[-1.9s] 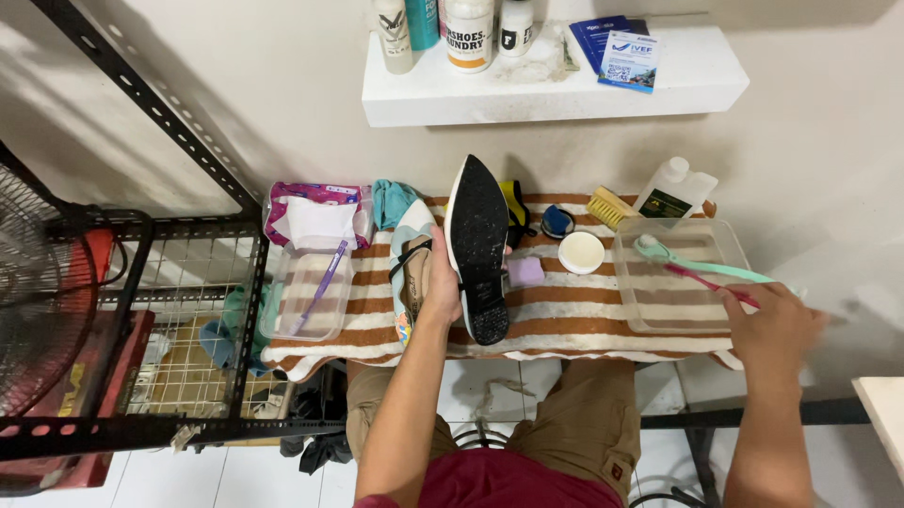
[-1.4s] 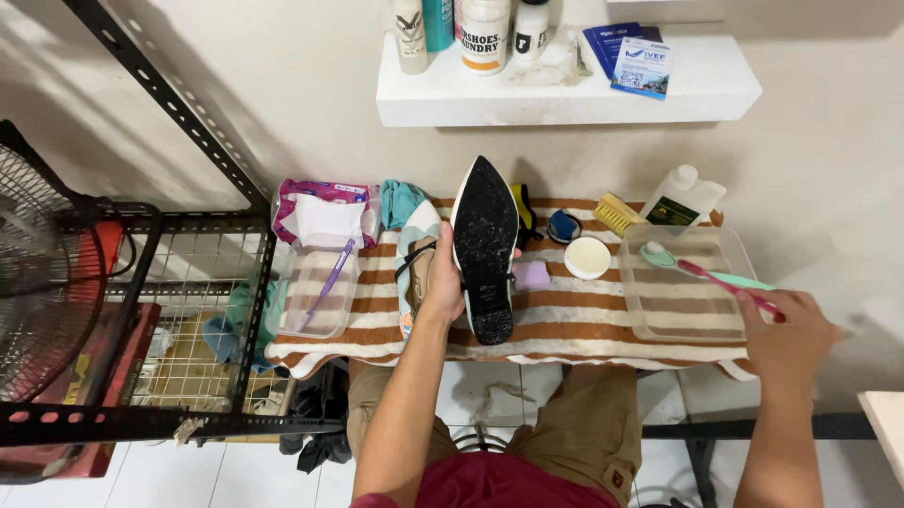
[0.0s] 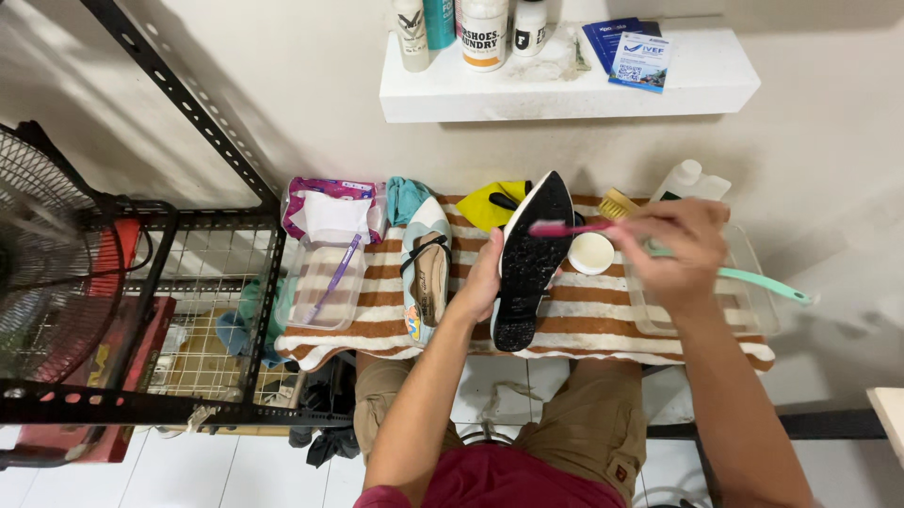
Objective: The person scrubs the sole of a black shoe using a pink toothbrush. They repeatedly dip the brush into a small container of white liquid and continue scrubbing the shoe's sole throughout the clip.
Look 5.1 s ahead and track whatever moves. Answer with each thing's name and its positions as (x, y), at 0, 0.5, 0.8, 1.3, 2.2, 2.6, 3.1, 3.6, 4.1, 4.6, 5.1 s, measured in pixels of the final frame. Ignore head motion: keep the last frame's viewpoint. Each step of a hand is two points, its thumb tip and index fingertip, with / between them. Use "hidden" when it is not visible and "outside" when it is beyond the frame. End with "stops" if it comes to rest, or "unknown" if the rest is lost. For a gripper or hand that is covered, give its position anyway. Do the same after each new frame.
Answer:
pointed shoe with black sole: (531, 258) (522, 259) (524, 253) (516, 250) (517, 258) (512, 255) (513, 258) (516, 264) (522, 265) (517, 263) (512, 266)
pink toothbrush: (593, 227) (578, 217) (568, 238) (581, 234) (581, 249) (580, 244) (582, 244) (587, 224) (568, 225) (568, 222) (594, 214)
left hand: (505, 233)/(538, 247) (508, 231)/(539, 244) (509, 224)/(540, 235) (486, 221)/(519, 227) (495, 228)/(522, 244) (480, 217)/(517, 230) (485, 221)/(524, 234) (496, 226)/(532, 247) (507, 233)/(532, 256) (505, 234)/(537, 242) (490, 230)/(538, 246)
right hand: (609, 228)/(624, 229) (600, 219)/(613, 222) (585, 245)/(590, 246) (600, 237)/(610, 238) (592, 252)/(605, 262) (596, 249)/(607, 251) (600, 246)/(613, 247) (606, 224)/(623, 227) (585, 230)/(595, 231) (590, 222)/(599, 227) (612, 211)/(627, 216)

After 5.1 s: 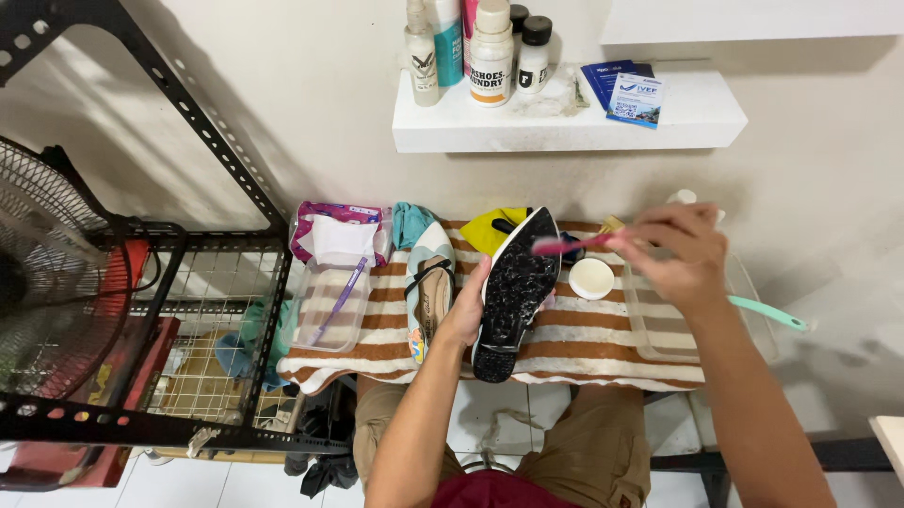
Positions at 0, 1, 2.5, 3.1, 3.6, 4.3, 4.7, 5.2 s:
pink toothbrush: (596, 241) (570, 281) (658, 263) (584, 232) (559, 256) (588, 228) (567, 241) (594, 214)
left hand: (496, 256)/(541, 272) (488, 252)/(526, 263) (487, 251)/(541, 264) (501, 253)/(539, 266) (501, 255)/(537, 268) (504, 251)/(532, 265) (499, 246)/(529, 262) (498, 250)/(524, 261)
right hand: (613, 239)/(628, 244) (586, 286)/(595, 291) (668, 271)/(684, 273) (600, 242)/(606, 247) (573, 265)/(577, 266) (605, 234)/(611, 238) (581, 246)/(586, 247) (609, 224)/(616, 226)

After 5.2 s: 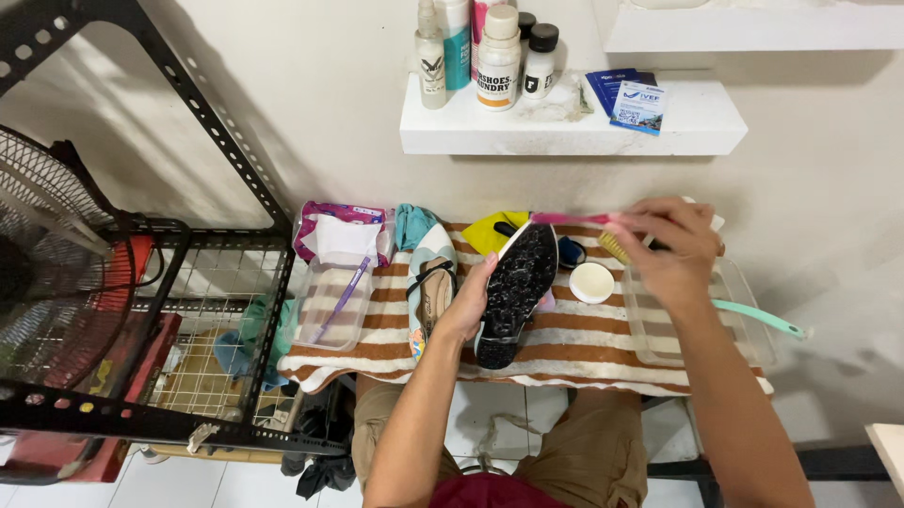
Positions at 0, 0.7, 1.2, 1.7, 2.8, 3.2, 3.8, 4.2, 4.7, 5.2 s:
pointed shoe with black sole: (516, 291) (518, 289) (513, 285) (517, 283) (506, 270) (510, 280) (514, 293) (515, 287) (508, 281) (520, 289)
pink toothbrush: (596, 219) (598, 228) (577, 238) (577, 235) (548, 313) (575, 276) (596, 238) (587, 259) (572, 274) (566, 262)
left hand: (501, 253)/(526, 265) (500, 251)/(537, 269) (492, 252)/(519, 259) (503, 251)/(535, 265) (487, 234)/(516, 239) (480, 239)/(511, 246) (494, 248)/(532, 269) (499, 248)/(538, 269) (481, 238)/(516, 249) (509, 250)/(526, 258)
right hand: (611, 229)/(618, 231) (606, 239)/(612, 237) (588, 249)/(595, 246) (588, 244)/(596, 243) (563, 321)/(561, 320) (592, 284)/(598, 287) (613, 243)/(620, 247) (599, 264)/(605, 263) (588, 278)/(591, 280) (580, 264)/(583, 268)

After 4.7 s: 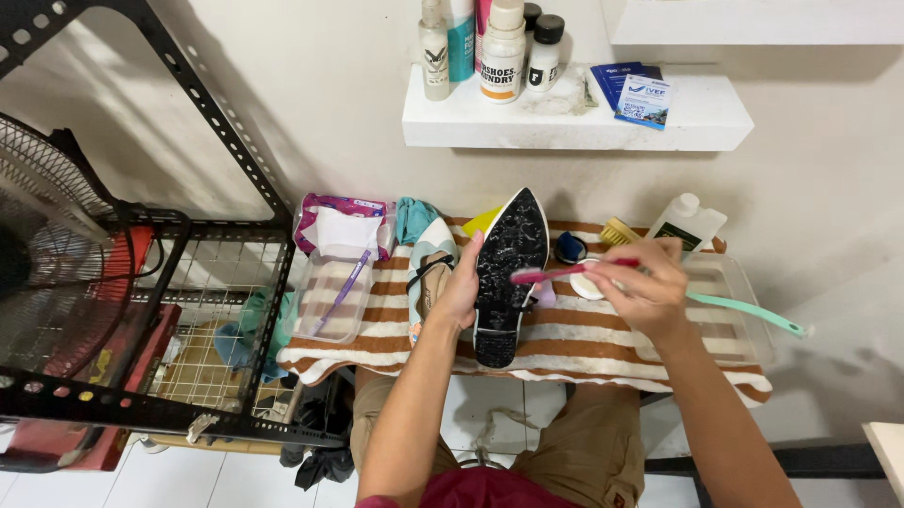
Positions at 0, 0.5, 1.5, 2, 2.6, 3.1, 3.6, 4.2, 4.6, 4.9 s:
pointed shoe with black sole: (508, 277) (521, 284) (521, 282) (512, 273) (503, 270) (513, 290) (516, 288) (502, 257) stops
pink toothbrush: (573, 270) (568, 258) (538, 286) (528, 318) (561, 299) (594, 245) (599, 219) (554, 291) (538, 305) (543, 304)
left hand: (482, 233)/(517, 244) (509, 246)/(527, 253) (502, 247)/(536, 257) (489, 238)/(526, 250) (478, 234)/(519, 248) (497, 247)/(540, 271) (501, 245)/(537, 270) (472, 222)/(517, 236) (487, 225)/(514, 234) (486, 239)/(525, 254)
right hand: (589, 274)/(592, 276) (582, 260)/(585, 264) (553, 287)/(555, 292) (543, 322)/(542, 324) (581, 305)/(580, 304) (612, 250)/(621, 255) (616, 228)/(620, 226) (568, 300)/(568, 300) (557, 312)/(556, 309) (559, 313)/(559, 308)

